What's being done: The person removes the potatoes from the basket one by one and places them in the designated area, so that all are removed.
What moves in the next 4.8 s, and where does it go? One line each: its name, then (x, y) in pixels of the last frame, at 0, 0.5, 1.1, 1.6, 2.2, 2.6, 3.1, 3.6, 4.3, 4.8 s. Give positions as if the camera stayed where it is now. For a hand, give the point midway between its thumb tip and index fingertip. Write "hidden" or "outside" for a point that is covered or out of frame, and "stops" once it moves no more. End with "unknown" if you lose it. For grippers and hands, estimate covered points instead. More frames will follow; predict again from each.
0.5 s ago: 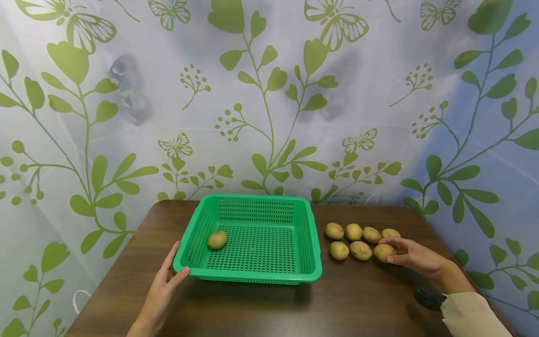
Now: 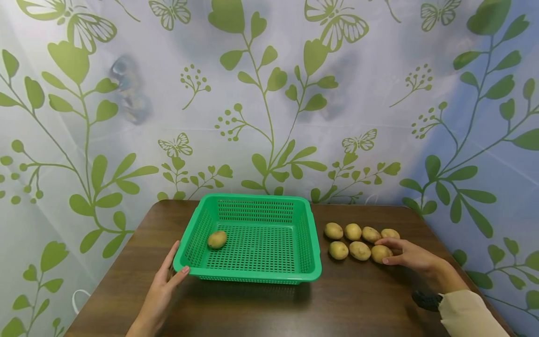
right hand: (384, 255) (388, 252) (390, 245) (378, 233) (361, 230) (346, 226) (328, 220) (310, 213) (278, 213) (257, 216)

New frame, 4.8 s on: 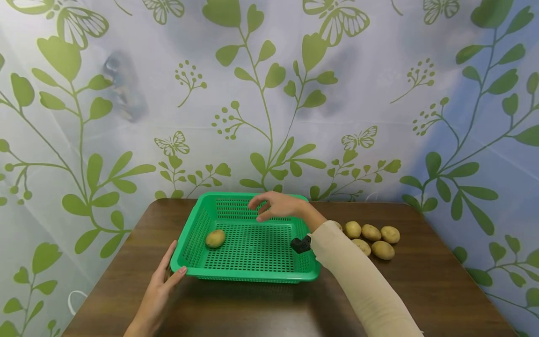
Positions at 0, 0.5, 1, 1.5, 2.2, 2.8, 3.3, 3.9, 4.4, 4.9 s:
yellow-brown potato: (216, 239) (216, 239) (216, 239) (216, 239) (218, 241) (224, 230) (230, 226) (239, 220) (250, 218) (264, 217)
right hand: (256, 216) (235, 223) (223, 226) (217, 235) (217, 243) (224, 234) (229, 230) (240, 225) (250, 223) (264, 221)

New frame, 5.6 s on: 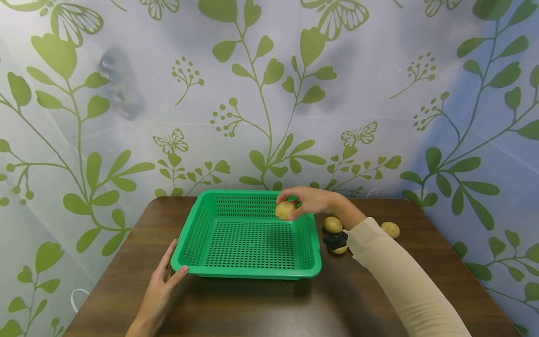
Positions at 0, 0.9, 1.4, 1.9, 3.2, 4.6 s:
yellow-brown potato: (286, 211) (318, 210) (339, 214) (356, 221) (383, 232) (407, 249)
right hand: (285, 214) (318, 211) (340, 216) (357, 222) (384, 232) (408, 248)

